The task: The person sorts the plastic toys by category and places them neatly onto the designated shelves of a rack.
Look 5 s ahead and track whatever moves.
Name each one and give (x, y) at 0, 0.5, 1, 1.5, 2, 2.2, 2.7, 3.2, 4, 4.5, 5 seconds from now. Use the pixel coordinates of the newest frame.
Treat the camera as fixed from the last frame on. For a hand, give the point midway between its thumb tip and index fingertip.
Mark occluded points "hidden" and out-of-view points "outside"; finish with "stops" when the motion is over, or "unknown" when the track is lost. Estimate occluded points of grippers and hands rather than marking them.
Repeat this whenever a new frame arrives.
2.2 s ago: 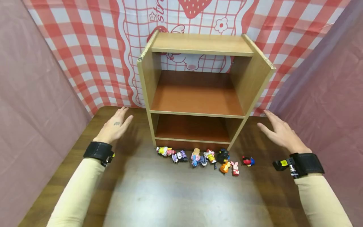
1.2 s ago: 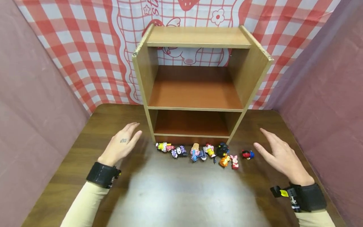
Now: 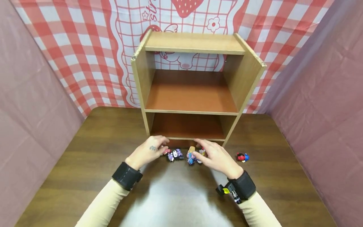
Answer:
left hand: (172, 145) (177, 148) (178, 150) (179, 153) (180, 154) (180, 154) (180, 153) (181, 153) (182, 152) (181, 151) (183, 154)
right hand: (196, 146) (184, 149) (183, 153) (183, 154) (182, 154) (183, 154) (182, 152) (184, 152) (187, 152) stops

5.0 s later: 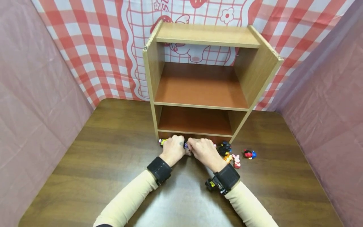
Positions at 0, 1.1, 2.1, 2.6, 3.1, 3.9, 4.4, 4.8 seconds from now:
purple and black Kuromi figurine: (186, 146) (189, 146) (190, 145) (190, 144) (191, 143) (192, 141) (193, 137) (194, 135)
left hand: (190, 149) (191, 146) (192, 145) (193, 144) (192, 143) (193, 140) (195, 138) (195, 135)
right hand: (196, 147) (197, 144) (196, 144) (197, 144) (197, 142) (198, 139) (199, 137) (200, 134)

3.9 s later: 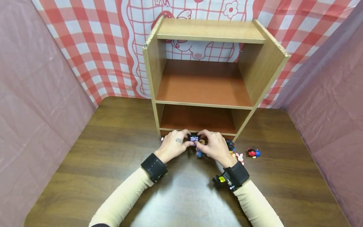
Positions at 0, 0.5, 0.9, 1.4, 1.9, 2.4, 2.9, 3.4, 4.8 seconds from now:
purple and black Kuromi figurine: (194, 139) (195, 136) (197, 134) (198, 130) (198, 128) (200, 126) (199, 125) (199, 123) (200, 120)
left hand: (196, 139) (197, 136) (198, 134) (199, 130) (201, 128) (202, 125) (201, 124) (200, 124) (202, 121)
right hand: (200, 138) (202, 136) (203, 133) (204, 130) (205, 128) (206, 125) (205, 124) (205, 123) (206, 119)

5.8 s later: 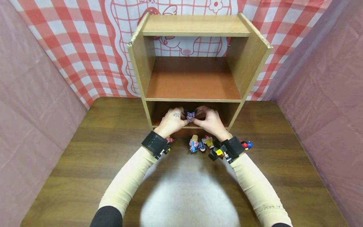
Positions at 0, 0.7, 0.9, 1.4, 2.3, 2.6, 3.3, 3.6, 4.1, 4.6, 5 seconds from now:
left hand: (191, 120) (180, 120) (180, 122) (186, 132) (193, 153) (194, 151) (192, 147) (193, 145) (192, 142) (191, 140) (191, 139)
right hand: (198, 116) (201, 124) (201, 129) (199, 137) (194, 142) (195, 142) (198, 141) (198, 141) (196, 138) stops

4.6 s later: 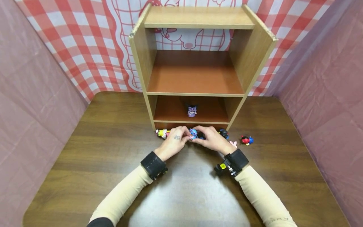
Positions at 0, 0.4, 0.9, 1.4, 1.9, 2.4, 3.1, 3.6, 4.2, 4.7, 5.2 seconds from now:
blue Stitch ice cream cone figurine: (193, 134) (192, 134) (193, 134) (196, 134) (196, 133) (197, 133) (197, 133) (197, 132) (198, 132) (203, 129) (206, 125)
left hand: (193, 136) (193, 134) (196, 135) (198, 135) (198, 135) (198, 136) (198, 134) (199, 132) (200, 132) (204, 129) (207, 125)
right hand: (195, 135) (195, 135) (198, 136) (200, 136) (200, 135) (201, 135) (201, 134) (201, 133) (202, 132) (206, 130) (210, 126)

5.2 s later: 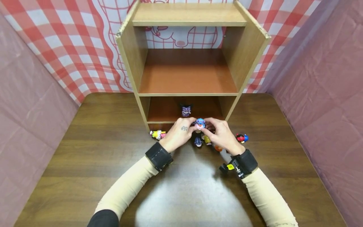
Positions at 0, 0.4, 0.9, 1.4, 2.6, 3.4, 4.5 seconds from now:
blue Stitch ice cream cone figurine: (200, 124) (204, 120) (208, 117) (209, 114) (211, 109) stops
left hand: (202, 124) (206, 120) (210, 116) (210, 114) (212, 112) (213, 111) (215, 107)
right hand: (204, 125) (209, 121) (213, 117) (214, 114) (216, 109) stops

